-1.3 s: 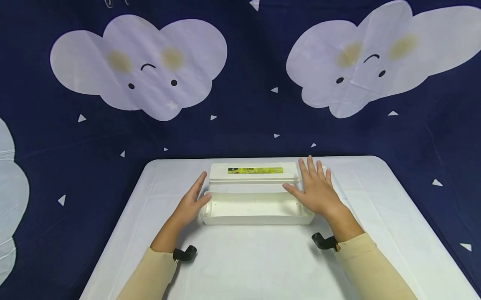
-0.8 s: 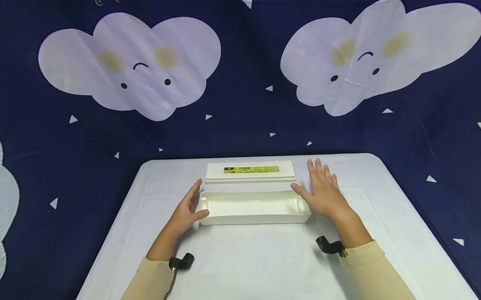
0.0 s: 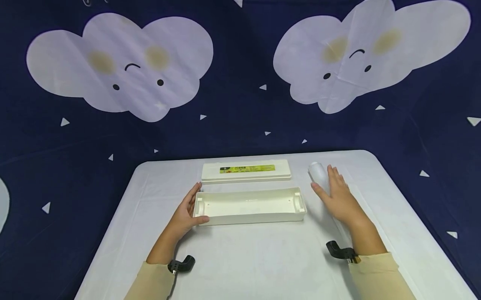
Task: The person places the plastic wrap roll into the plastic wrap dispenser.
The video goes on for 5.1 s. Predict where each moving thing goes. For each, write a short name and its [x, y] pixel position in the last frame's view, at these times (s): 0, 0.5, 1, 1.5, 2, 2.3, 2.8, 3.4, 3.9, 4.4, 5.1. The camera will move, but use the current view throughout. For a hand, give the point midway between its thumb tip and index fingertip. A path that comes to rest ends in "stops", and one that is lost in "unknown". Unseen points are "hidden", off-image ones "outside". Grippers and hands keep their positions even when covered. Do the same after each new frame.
right hand: [324, 175] [341, 177] [343, 183] [339, 190] [333, 196] stops

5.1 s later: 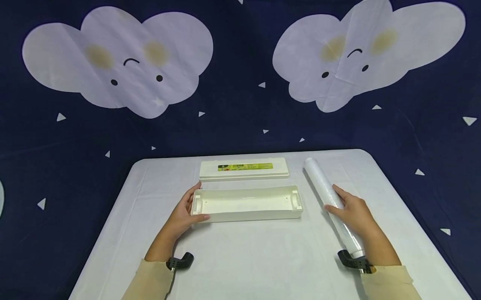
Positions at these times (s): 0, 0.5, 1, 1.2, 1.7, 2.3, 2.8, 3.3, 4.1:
plastic wrap roll: [331, 202] [331, 199] [330, 196] [329, 195] [324, 194] [319, 192] [315, 191] [310, 187] [300, 183]
right hand: [331, 196] [330, 193] [327, 190] [327, 189] [322, 187] [316, 185] [312, 185] [308, 182] [297, 180]

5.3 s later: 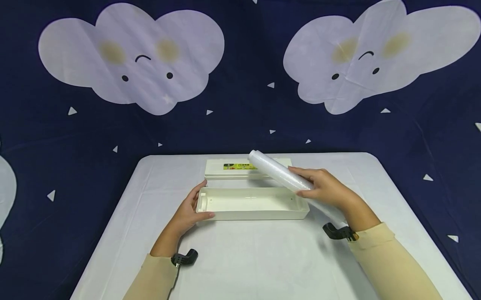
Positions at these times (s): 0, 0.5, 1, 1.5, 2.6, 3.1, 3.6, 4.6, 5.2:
plastic wrap roll: [297, 183] [291, 185] [286, 186] [281, 187] [269, 190] [264, 192] [258, 194] [252, 197] [250, 199]
right hand: [294, 182] [288, 183] [284, 184] [279, 185] [268, 189] [263, 192] [259, 195] [252, 198] [249, 200]

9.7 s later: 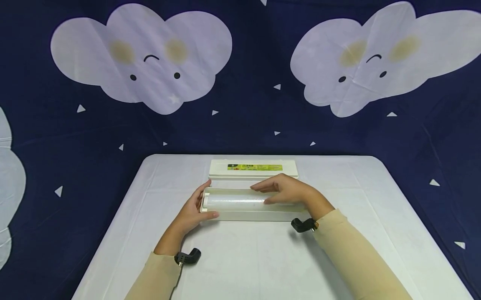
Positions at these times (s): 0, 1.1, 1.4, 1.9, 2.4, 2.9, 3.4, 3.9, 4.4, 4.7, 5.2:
right hand: [260, 196] [272, 188] [275, 185] [283, 181] [291, 181] [298, 184] [303, 193] [304, 198] stops

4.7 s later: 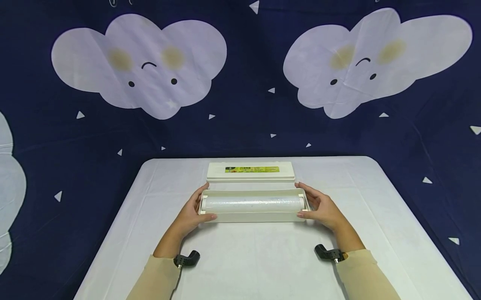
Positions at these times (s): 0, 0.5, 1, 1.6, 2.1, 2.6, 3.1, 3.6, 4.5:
left hand: [213, 200] [213, 200] [209, 196] [195, 174] [205, 170] [214, 171] stops

